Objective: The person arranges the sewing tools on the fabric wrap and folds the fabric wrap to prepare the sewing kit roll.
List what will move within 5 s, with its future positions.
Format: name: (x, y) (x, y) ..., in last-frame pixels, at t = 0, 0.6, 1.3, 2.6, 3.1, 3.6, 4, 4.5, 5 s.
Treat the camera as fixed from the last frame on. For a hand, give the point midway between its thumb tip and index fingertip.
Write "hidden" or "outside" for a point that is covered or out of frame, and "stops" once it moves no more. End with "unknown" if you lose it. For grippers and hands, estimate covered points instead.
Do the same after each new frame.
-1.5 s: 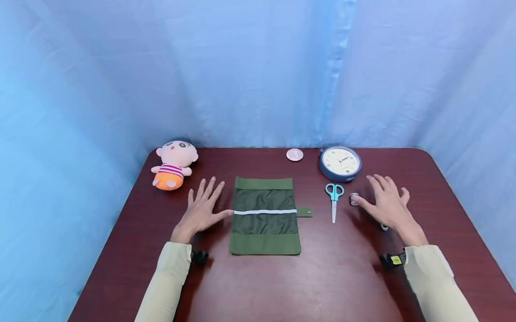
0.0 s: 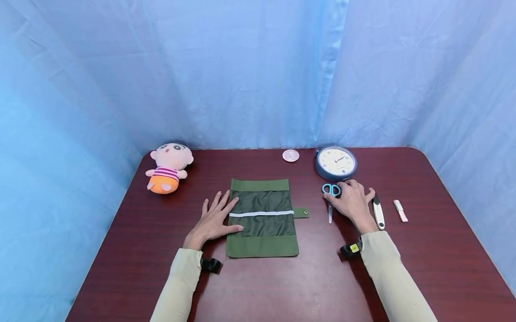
scissors with light blue handles: (331, 198) (329, 198) (327, 196) (318, 193) (303, 186) (289, 185) (279, 186) (267, 187) (257, 187)
right hand: (335, 189) (332, 190) (329, 185) (321, 181) (307, 175) (293, 174) (283, 175) (272, 176) (261, 177)

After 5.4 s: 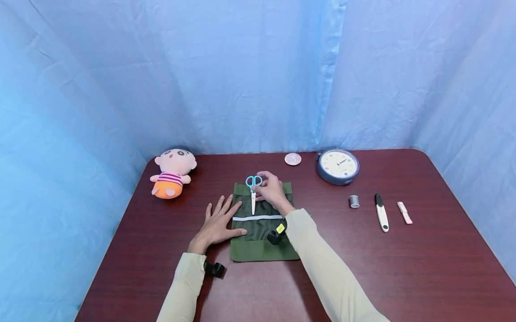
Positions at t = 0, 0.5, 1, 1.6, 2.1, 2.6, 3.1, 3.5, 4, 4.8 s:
scissors with light blue handles: (253, 191) (252, 195) (252, 205) (252, 210) (252, 213) (251, 214) (250, 216) stops
right hand: (259, 180) (257, 186) (256, 195) (257, 199) (256, 202) (256, 203) (257, 207) (256, 208) (255, 206) (279, 192)

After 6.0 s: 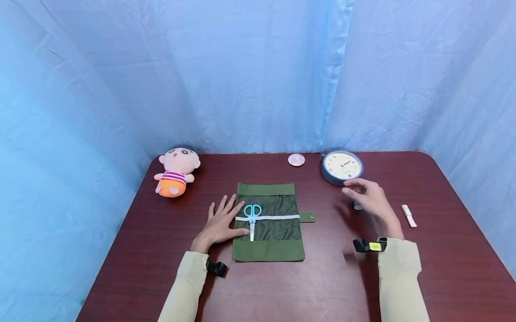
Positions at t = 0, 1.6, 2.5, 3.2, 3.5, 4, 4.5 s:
gray thread spool: (357, 205) (356, 203) (354, 202) (344, 199) (336, 199) (323, 200) (305, 200)
right hand: (346, 186) (359, 201) (354, 201) (345, 199) (337, 199) (324, 200) (307, 201)

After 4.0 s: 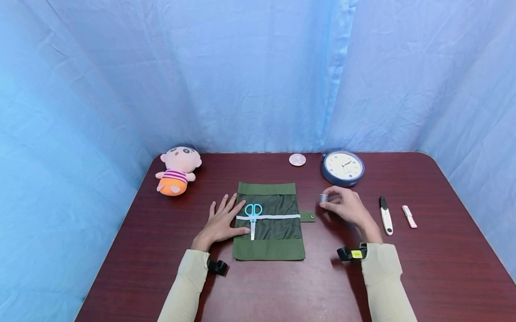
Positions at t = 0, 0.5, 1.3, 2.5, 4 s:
gray thread spool: (323, 199) (306, 200) (287, 201) (270, 206) (267, 209)
right hand: (325, 200) (308, 201) (289, 202) (273, 203) (270, 204)

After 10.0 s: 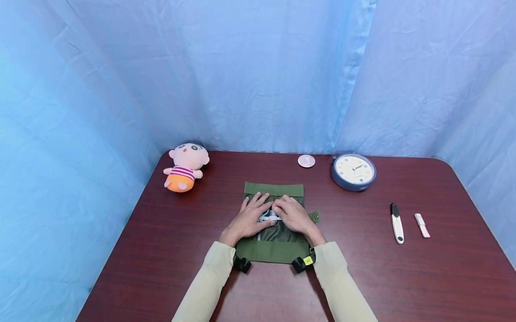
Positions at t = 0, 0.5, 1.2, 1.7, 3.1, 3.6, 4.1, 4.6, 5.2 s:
right hand: (277, 209) (278, 210) (276, 212) (277, 212) (288, 199) (325, 198) (356, 203) (381, 212) (400, 223)

